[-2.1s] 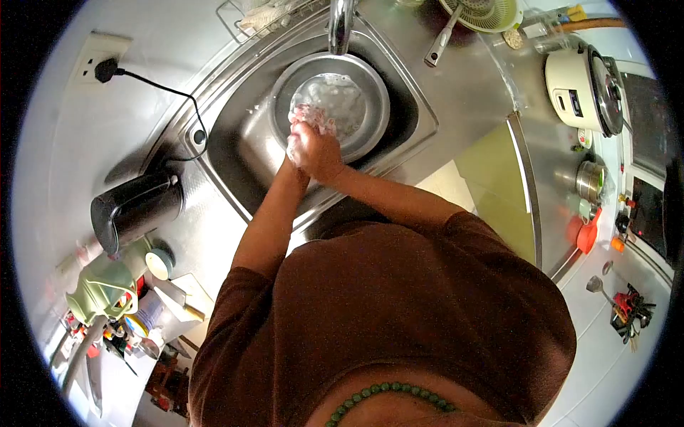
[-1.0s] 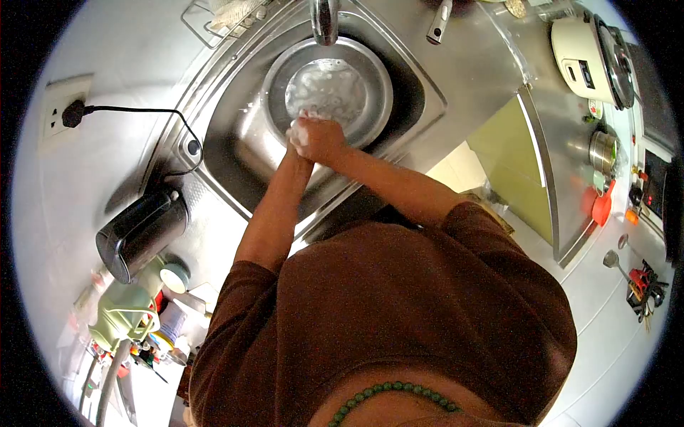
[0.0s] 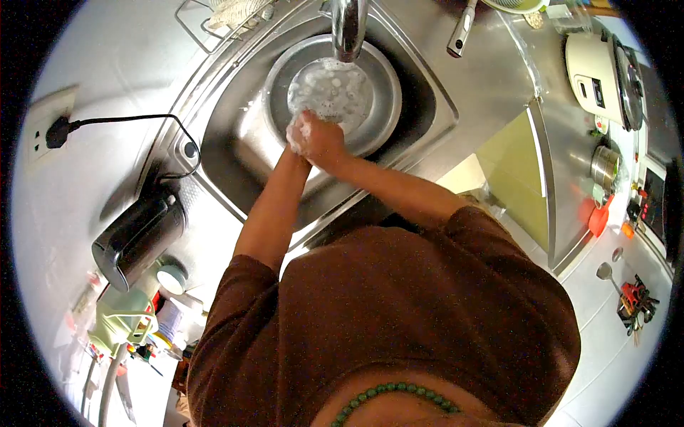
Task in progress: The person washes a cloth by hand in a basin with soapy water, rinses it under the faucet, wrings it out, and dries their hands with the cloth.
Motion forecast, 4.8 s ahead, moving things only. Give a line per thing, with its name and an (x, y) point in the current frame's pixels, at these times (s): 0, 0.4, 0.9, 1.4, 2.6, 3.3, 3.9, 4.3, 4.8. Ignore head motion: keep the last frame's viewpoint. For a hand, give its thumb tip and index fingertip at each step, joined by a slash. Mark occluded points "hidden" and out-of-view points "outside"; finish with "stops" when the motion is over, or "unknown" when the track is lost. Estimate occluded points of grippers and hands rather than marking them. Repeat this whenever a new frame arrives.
pink cloth: (300, 128) (299, 121) (300, 120) (302, 118) (325, 103) (324, 115) (317, 107) (304, 118) (318, 102)
left hand: (310, 108)/(318, 108) (308, 104)/(317, 102) (311, 111)/(326, 104) (301, 111)/(314, 111) (311, 107)/(312, 99) (318, 106)/(317, 97) (304, 105)/(303, 100) (317, 126)/(321, 109) (301, 103)/(307, 98)
right hand: (296, 128)/(304, 117) (297, 126)/(305, 118) (295, 122)/(303, 118) (293, 132)/(305, 126) (340, 78)/(344, 74) (336, 94)/(337, 89) (334, 99)/(332, 95) (288, 145)/(291, 140) (325, 81)/(329, 69)

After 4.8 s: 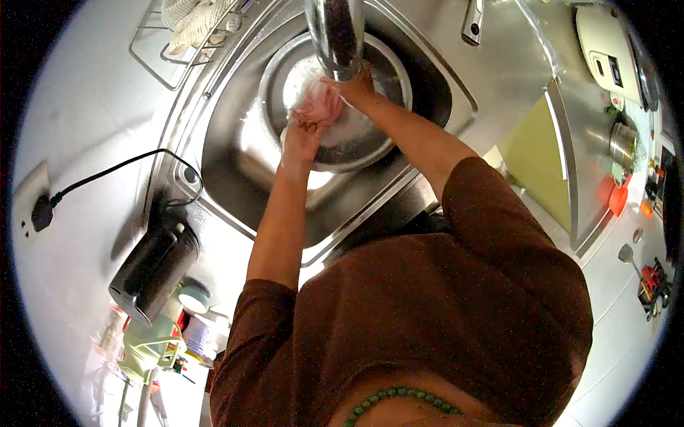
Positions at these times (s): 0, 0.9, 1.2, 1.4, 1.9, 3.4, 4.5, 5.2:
pink cloth: (320, 105) (322, 88) (295, 114) (315, 104) (333, 125) (300, 109) (305, 85) (305, 119)
left hand: (301, 108)/(306, 101) (307, 96)/(316, 93) (297, 104)/(310, 101) (320, 104)/(331, 101) (337, 109)/(348, 104) (293, 92)/(304, 88) (330, 115)/(316, 98) (302, 111)/(313, 106)
right hand: (323, 82)/(326, 67) (322, 83)/(325, 72) (286, 139)/(291, 130) (305, 121)/(313, 117) (335, 97)/(340, 100) (299, 113)/(299, 105) (328, 97)/(326, 85) (280, 151)/(293, 143)

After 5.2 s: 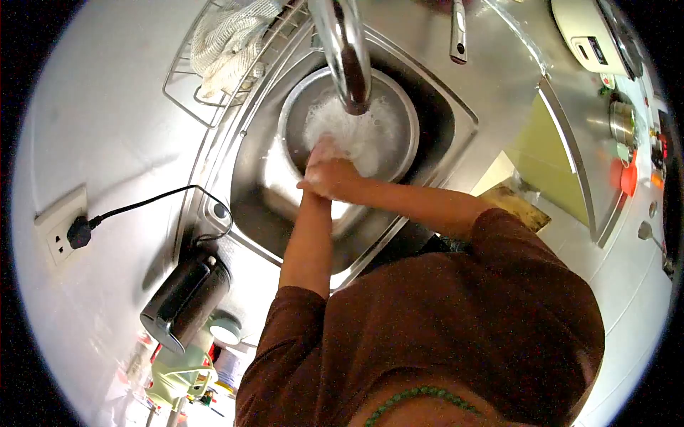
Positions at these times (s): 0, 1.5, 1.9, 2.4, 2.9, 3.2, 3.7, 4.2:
pink cloth: (324, 152) (329, 145) (340, 157) (348, 117) (331, 147) (330, 149) (342, 128) hidden
left hand: (319, 145)/(329, 139) (307, 134)/(327, 130) (328, 137)/(336, 136) (344, 145)/(331, 130) (319, 136)/(334, 135) (323, 142)/(338, 141) (330, 132)/(323, 126) (340, 139)/(332, 125)
right hand: (305, 182)/(316, 175) (306, 172)/(313, 166) (325, 133)/(330, 130) (347, 131)/(341, 118) (327, 143)/(326, 139) (316, 177)/(321, 171) (356, 115)/(357, 107) (343, 128)/(342, 118)

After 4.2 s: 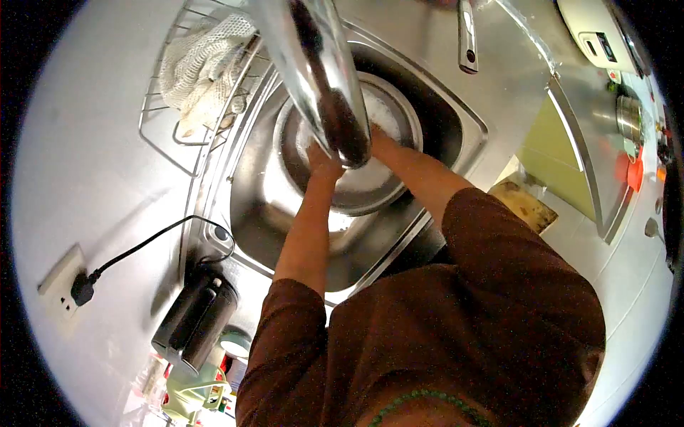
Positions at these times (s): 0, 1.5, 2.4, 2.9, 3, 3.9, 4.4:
pink cloth: hidden (324, 189) (306, 141) (311, 178) (310, 169) (305, 175) (311, 171)
round metal basin: (348, 142) (345, 146) (330, 174) (319, 183) (325, 177) stops
left hand: (340, 149)/(331, 134) (301, 196)/(285, 178) (274, 209)/(262, 190) (288, 203)/(271, 189) (299, 191)/(291, 183) (301, 179)/(298, 170) (297, 171)/(301, 168)
right hand: (342, 138)/(341, 127) (339, 213)/(338, 211) (306, 140)/(301, 136) (327, 176)/(323, 166) (312, 178)/(307, 165) (302, 160)/(310, 150) (311, 167)/(308, 157)

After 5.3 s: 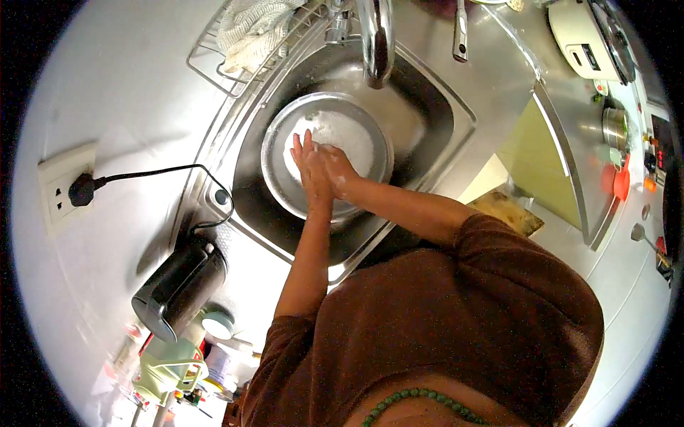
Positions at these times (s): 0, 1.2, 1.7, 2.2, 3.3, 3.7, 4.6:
pink cloth: (321, 155) (379, 115) (385, 106) (369, 178) (393, 117) (371, 64) (351, 74)
round metal basin: (327, 157) (326, 156) (319, 160) (317, 151) (345, 132) (351, 125) (353, 122)
steel wool scourer: hidden hidden (365, 186) (352, 184) (341, 215) stops
left hand: (314, 152)/(308, 133) (291, 205)/(287, 199) (256, 190)/(258, 189) (252, 186)/(252, 189) (305, 179)/(290, 162) (302, 159)/(281, 147) (323, 83)/(342, 70)
right hand: (312, 155)/(304, 155) (372, 120)/(374, 116) (372, 117)/(377, 118) (365, 192)/(366, 189) (376, 94)/(366, 113) (350, 29)/(344, 48) (351, 45)/(335, 58)

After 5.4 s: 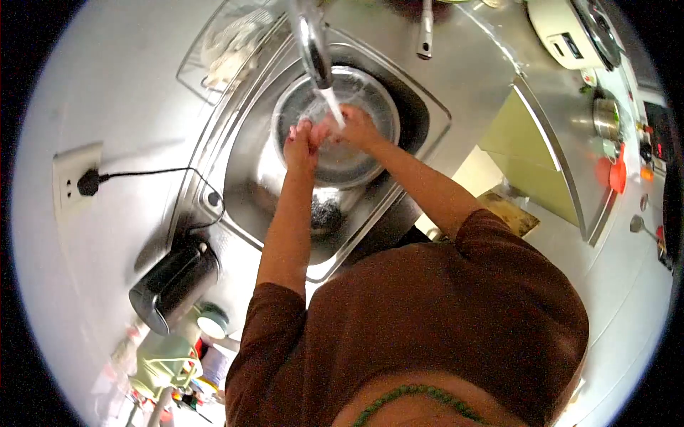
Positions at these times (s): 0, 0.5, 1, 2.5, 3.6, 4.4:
pink cloth: (322, 130) (325, 127) (321, 133) (330, 161) (333, 126) (338, 158)
left hand: (303, 124)/(303, 124) (339, 130)/(336, 126) (333, 130)/(340, 126) (318, 160)/(322, 151) (330, 140)/(322, 125) (335, 140)/(340, 138)
right hand: (328, 127)/(330, 120) (316, 131)/(320, 124) (316, 122)/(325, 111) (342, 175)/(336, 162) (340, 126)/(335, 112) (320, 139)/(325, 134)

